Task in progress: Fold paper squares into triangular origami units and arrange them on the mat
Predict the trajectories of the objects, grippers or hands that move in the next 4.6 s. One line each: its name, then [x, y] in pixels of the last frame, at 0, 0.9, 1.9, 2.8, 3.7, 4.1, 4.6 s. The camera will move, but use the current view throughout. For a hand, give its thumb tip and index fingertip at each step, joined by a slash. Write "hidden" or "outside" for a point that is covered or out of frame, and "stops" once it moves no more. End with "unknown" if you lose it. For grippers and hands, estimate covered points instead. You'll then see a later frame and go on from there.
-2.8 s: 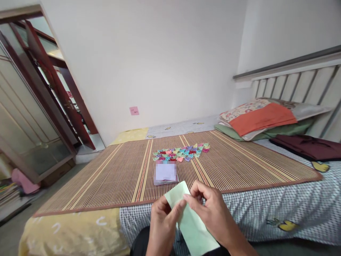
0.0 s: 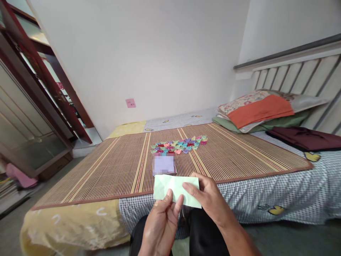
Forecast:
light green origami paper: [177, 191] [181, 184] [169, 189] [153, 188] [157, 193] [163, 200] [161, 186]
left hand: [169, 193]/[168, 190] [155, 183]/[159, 182] [170, 187]/[169, 185] [158, 184]/[153, 184] [155, 189]/[154, 179] [163, 193]/[163, 181] [165, 191]/[166, 192]
right hand: [182, 183]/[191, 192] [188, 179]/[194, 184] [172, 198]/[173, 203] [182, 189]/[185, 204] [188, 193]/[183, 174] [182, 201]/[170, 203] [180, 193]/[183, 204]

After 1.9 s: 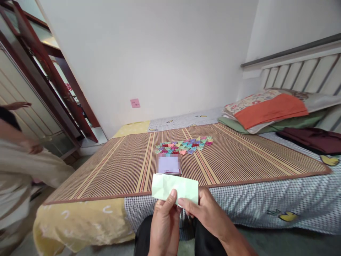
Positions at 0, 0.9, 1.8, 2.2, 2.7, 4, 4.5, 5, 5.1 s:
light green origami paper: [175, 190] [159, 188] [163, 194] [170, 201] [167, 187] [164, 187] [164, 187] [161, 186] [161, 186]
left hand: [176, 188]/[176, 186] [164, 185]/[159, 184] [162, 190]/[159, 179] [170, 194]/[169, 181] [171, 192]/[173, 193] [170, 194]/[169, 195] [170, 192]/[167, 191] [167, 189]/[163, 191] [166, 190]/[162, 190]
right hand: [178, 199]/[179, 204] [189, 191]/[192, 206] [195, 195]/[189, 175] [189, 203]/[177, 204] [187, 195]/[190, 206] [186, 190]/[190, 199] [189, 187]/[188, 192] [183, 193]/[184, 208] [183, 193]/[183, 206]

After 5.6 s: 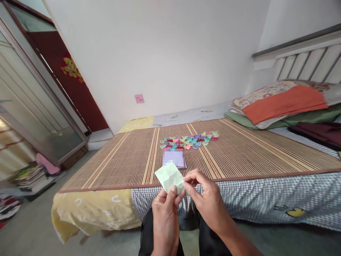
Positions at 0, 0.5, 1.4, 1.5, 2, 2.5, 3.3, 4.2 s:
light green origami paper: [170, 178] [175, 178] [168, 176] [172, 177] [187, 176] [190, 208] [177, 184] [178, 185]
left hand: [178, 185]/[177, 179] [180, 186]/[181, 181] [171, 183]/[171, 184] [175, 184]/[177, 181] [170, 184]/[173, 190] [187, 195]/[191, 207] [179, 186]/[184, 186] [182, 188]/[183, 186]
right hand: [186, 181]/[185, 184] [187, 178]/[188, 178] [188, 185]/[191, 193] [186, 185]/[185, 184] [193, 179]/[200, 188] [191, 191]/[189, 194] [189, 191]/[190, 198] [190, 183]/[195, 198]

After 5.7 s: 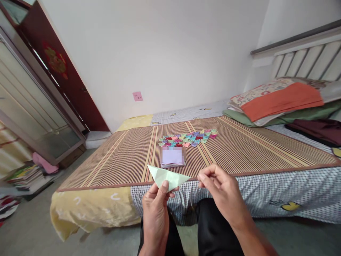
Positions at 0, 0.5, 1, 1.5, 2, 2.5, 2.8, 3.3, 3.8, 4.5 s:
light green origami paper: [168, 178] [169, 179] [184, 183] [187, 181] [190, 194] [194, 205] [189, 201] [185, 198] [192, 198] [195, 204]
left hand: [171, 180]/[171, 181] [172, 182]/[175, 184] [186, 188]/[186, 198] [182, 188]/[185, 194] [182, 192]/[184, 202] [186, 196]/[185, 211] [182, 193]/[180, 206] [182, 191]/[183, 190] [182, 189]/[186, 199] [183, 190]/[189, 211]
right hand: [200, 174]/[203, 181] [187, 178]/[191, 189] [186, 180]/[188, 189] [191, 179]/[194, 188] [187, 190]/[188, 196] [199, 174]/[195, 183] [207, 166]/[197, 167] [187, 198]/[185, 199] [187, 194]/[194, 201] [187, 191]/[185, 193]

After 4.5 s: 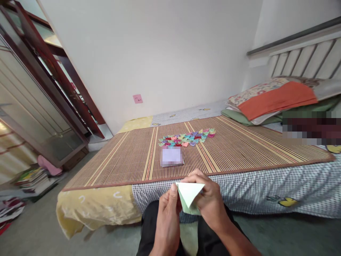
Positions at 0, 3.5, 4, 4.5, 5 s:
light green origami paper: [189, 196] [194, 216] [193, 215] [187, 163] [173, 150]
right hand: [183, 185]/[181, 187] [194, 207]/[193, 209] [194, 205]/[193, 208] [189, 157]/[189, 163] [172, 143]/[176, 150]

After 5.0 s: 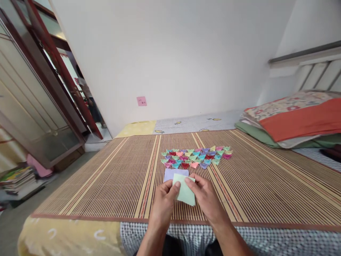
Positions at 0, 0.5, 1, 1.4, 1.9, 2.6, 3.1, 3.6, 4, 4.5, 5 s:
light green origami paper: [184, 189] [197, 197] [183, 196] [185, 202] [189, 204] [190, 214] [188, 208] [188, 211] [189, 211] [190, 212] [195, 216]
left hand: [183, 180]/[187, 184] [193, 195]/[195, 190] [177, 189]/[183, 189] [179, 195]/[185, 195] [197, 226]/[191, 198] [192, 227]/[190, 200] [188, 218]/[182, 185] [193, 216]/[184, 197] [197, 217]/[189, 200] [197, 220]/[190, 203] [203, 222]/[193, 202]
right hand: [184, 178]/[188, 187] [194, 182]/[204, 198] [199, 203]/[198, 190] [196, 210]/[194, 207] [205, 219]/[202, 223] [210, 213]/[201, 210] [211, 213]/[202, 204] [210, 214]/[200, 199] [205, 212]/[200, 209] [211, 209]/[201, 209] [203, 215]/[201, 219]

